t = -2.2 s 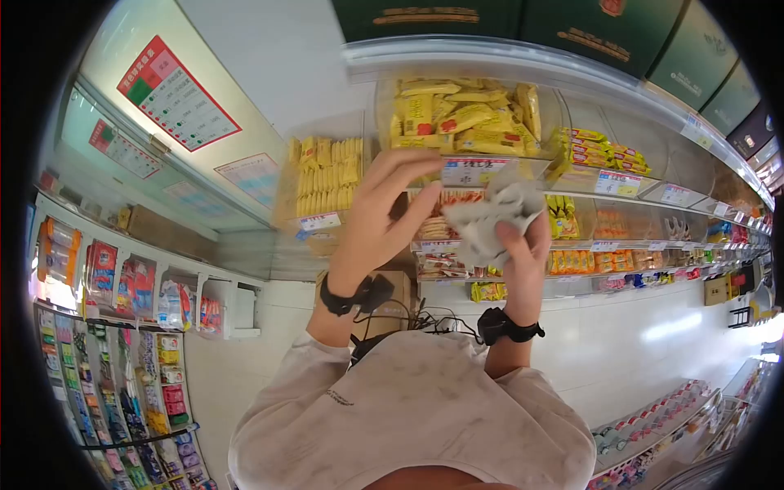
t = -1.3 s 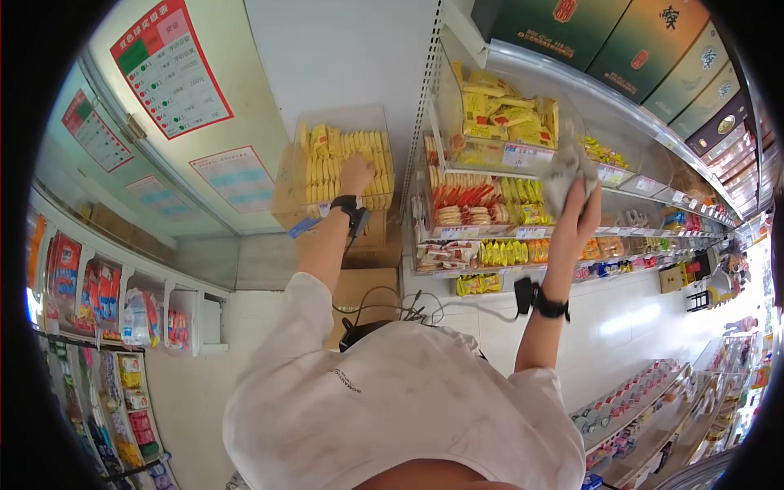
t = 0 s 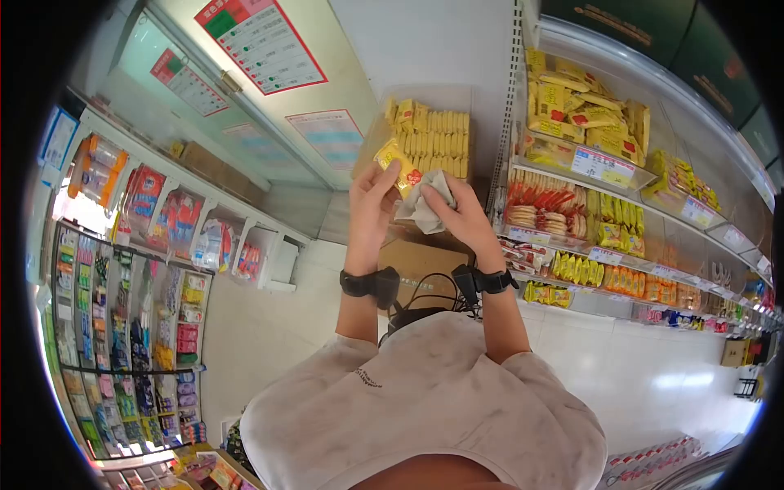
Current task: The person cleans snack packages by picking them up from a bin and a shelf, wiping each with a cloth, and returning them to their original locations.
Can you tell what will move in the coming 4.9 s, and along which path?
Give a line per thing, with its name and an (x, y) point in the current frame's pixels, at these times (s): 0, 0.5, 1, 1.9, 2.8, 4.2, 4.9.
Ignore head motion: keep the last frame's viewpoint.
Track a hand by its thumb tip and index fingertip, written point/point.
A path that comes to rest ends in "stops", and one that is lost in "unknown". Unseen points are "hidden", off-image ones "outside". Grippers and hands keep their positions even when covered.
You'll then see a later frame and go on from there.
grey cleaning cloth: (425, 202) (457, 194) (450, 175) (480, 156) (493, 154) (468, 180) (458, 178)
yellow snack packet: (397, 165) (415, 154) (434, 150) (453, 180) (479, 155) (461, 158) (460, 164)
left hand: (393, 166)/(398, 159) (410, 154)/(410, 148) (429, 172)/(417, 147) (464, 186)/(462, 161) (468, 185)/(467, 151) (456, 186)/(460, 169) (447, 184)/(453, 172)
right hand: (425, 190)/(424, 189) (461, 181)/(458, 176) (449, 171)/(443, 164) (488, 161)/(480, 151) (498, 168)/(484, 158) (469, 173)/(461, 169) (464, 176)/(472, 153)

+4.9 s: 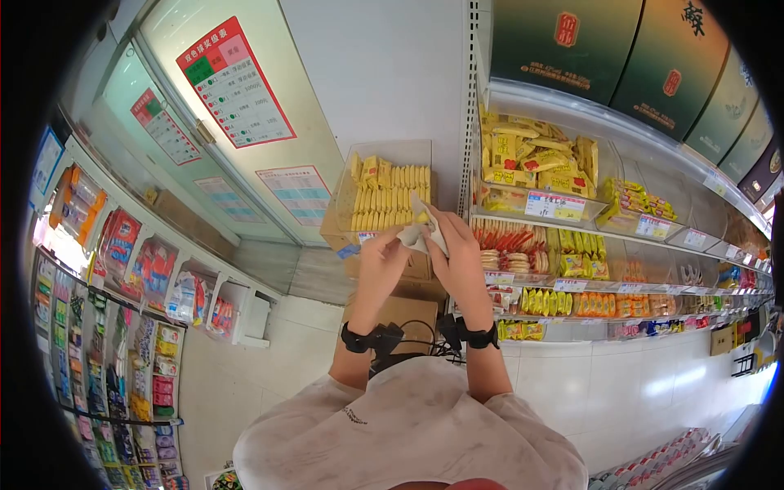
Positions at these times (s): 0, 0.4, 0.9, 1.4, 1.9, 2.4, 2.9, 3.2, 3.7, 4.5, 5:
grey cleaning cloth: (421, 233) (426, 261) (438, 225) (460, 227) (418, 255) (405, 234) (496, 255) (502, 254) (553, 258) (632, 223) (565, 155)
yellow snack packet: (423, 219) (409, 241) (433, 225) (425, 220) (393, 230) (424, 243) (458, 259) (510, 237) (518, 221) (569, 151) hidden
left hand: (412, 238)/(417, 227) (401, 225)/(410, 227) (432, 240)/(428, 224) (403, 232)/(399, 215) (384, 230)/(378, 216) (397, 254)/(383, 229) (446, 275)/(444, 250) (474, 267)/(474, 243) (504, 240)/(501, 215) (578, 178)/(577, 161) (533, 202)/(545, 192)
right hand: (427, 230)/(433, 209) (426, 249)/(428, 241) (461, 216)/(440, 206) (474, 217)/(467, 211) (417, 240)/(420, 232) (413, 226)/(405, 222) (508, 236)/(497, 225) (485, 261)/(481, 247) (550, 257)/(541, 247) (621, 240)/(640, 220) (576, 163)/(576, 148)

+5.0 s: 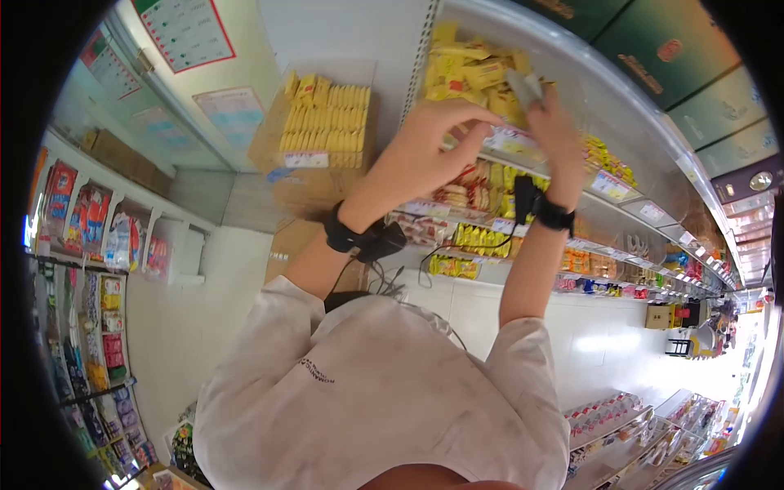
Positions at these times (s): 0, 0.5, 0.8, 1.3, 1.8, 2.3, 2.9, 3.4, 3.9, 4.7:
grey cleaning cloth: (526, 91) (556, 151) (514, 212) (487, 237) (488, 239) (471, 227) (476, 242) (478, 246) (452, 231) (355, 140)
yellow snack packet: hidden hidden hidden hidden hidden hidden hidden hidden (315, 121) (301, 158)
left hand: (481, 125)/(497, 116) (312, 109)/(306, 100) (322, 95)/(311, 72) (336, 106)/(330, 78) (337, 101)/(331, 89) (329, 94)/(325, 86) (348, 95)/(316, 78) (339, 111)/(339, 101) (326, 126)/(311, 122) (288, 138)/(295, 132)
right hand: (537, 100)/(540, 86) (561, 158)/(582, 138) (524, 223)/(538, 206) (505, 242)/(513, 226) (497, 245)/(503, 230) (483, 232)/(484, 217) (490, 249)/(493, 234) (492, 252)/(493, 239) (468, 230)/(472, 221) (361, 151)/(364, 138)

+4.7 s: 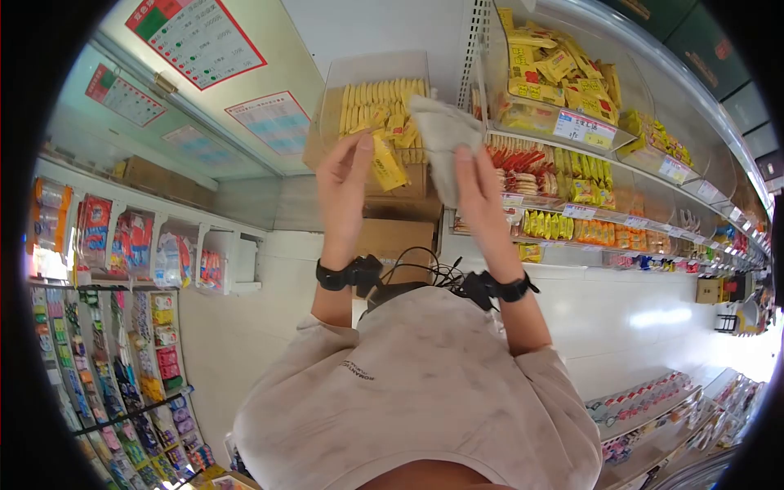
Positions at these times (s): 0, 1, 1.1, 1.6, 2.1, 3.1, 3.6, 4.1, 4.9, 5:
grey cleaning cloth: (446, 141) (322, 221) (346, 186) (352, 179) (409, 163) (434, 159) (436, 159) (434, 161) (447, 173) (466, 149)
yellow snack packet: (386, 163) (296, 191) (299, 208) (336, 207) (377, 177) (416, 181) (417, 180) (416, 188) (395, 155) (402, 147)
left hand: (369, 142)/(373, 135) (289, 210)/(284, 189) (289, 210)/(283, 187) (340, 205)/(325, 190) (380, 186)/(365, 163) (414, 156)/(413, 147) (417, 160)/(416, 153) (395, 158)/(394, 153) (373, 152)/(367, 140) (376, 149)/(366, 136)
right hand: (457, 153)/(451, 137) (326, 209)/(325, 196) (349, 184)/(348, 174) (359, 177)/(359, 170) (435, 153)/(411, 147) (439, 153)/(424, 153) (440, 155)/(437, 148) (428, 163)/(424, 164) (457, 161)/(448, 154) (488, 138)/(473, 131)

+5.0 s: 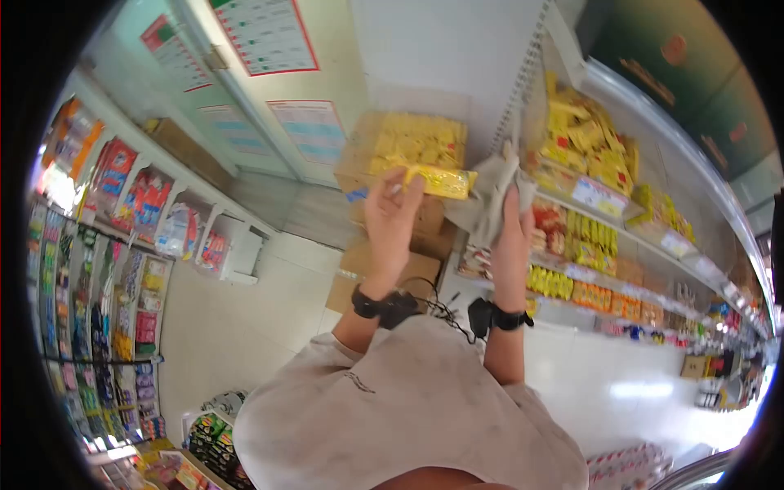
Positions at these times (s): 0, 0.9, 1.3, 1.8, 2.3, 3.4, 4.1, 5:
grey cleaning cloth: (492, 196) (474, 215) (484, 201) (471, 220) (495, 209) (484, 241) (602, 230) (589, 160)
yellow snack packet: (439, 183) (439, 189) (466, 215) (466, 218) (466, 222) (487, 204) (580, 198) hidden
left hand: (417, 179)/(409, 165) (439, 190)/(428, 173) (468, 213)/(464, 191) (446, 216)/(452, 201) (446, 205)/(447, 200) (476, 205)/(473, 199) (570, 212)/(577, 180) (541, 162)/(547, 152)
right hand: (514, 190)/(502, 182) (480, 210)/(480, 206) (493, 208)/(479, 207) (467, 232)/(471, 213) (487, 221)/(486, 209) (478, 242)/(475, 229) (602, 235)/(604, 227) (594, 172)/(602, 161)

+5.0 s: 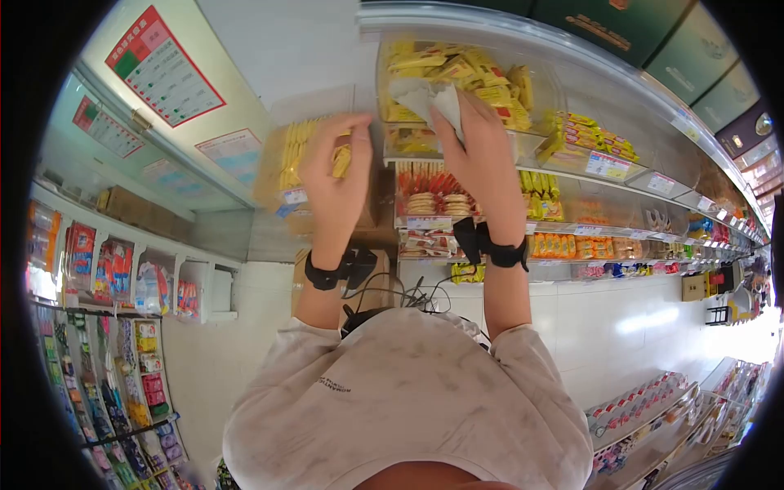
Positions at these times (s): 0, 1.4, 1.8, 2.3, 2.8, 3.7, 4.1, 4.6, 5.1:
grey cleaning cloth: (431, 105) (342, 160) (315, 200) (323, 206) (333, 203) (319, 205) (353, 193) (343, 212) (366, 188)
yellow snack packet: hidden (293, 188) (287, 183) (290, 175) (292, 180) (297, 176) (293, 187) (310, 184) (295, 189)
left hand: (360, 131)/(364, 118) (293, 190)/(279, 166) (296, 198)/(284, 170) (294, 185)/(288, 161) (295, 190)/(279, 164) (291, 183)/(309, 188) (273, 182)/(290, 178) (306, 189)/(312, 187) (288, 187)/(284, 177)
right hand: (441, 116)/(450, 101) (339, 176)/(345, 150) (310, 194)/(316, 177) (324, 209)/(328, 188) (334, 204)/(338, 187) (324, 221)/(325, 187) (355, 189)/(352, 183) (335, 210)/(345, 200) (352, 192)/(361, 178)

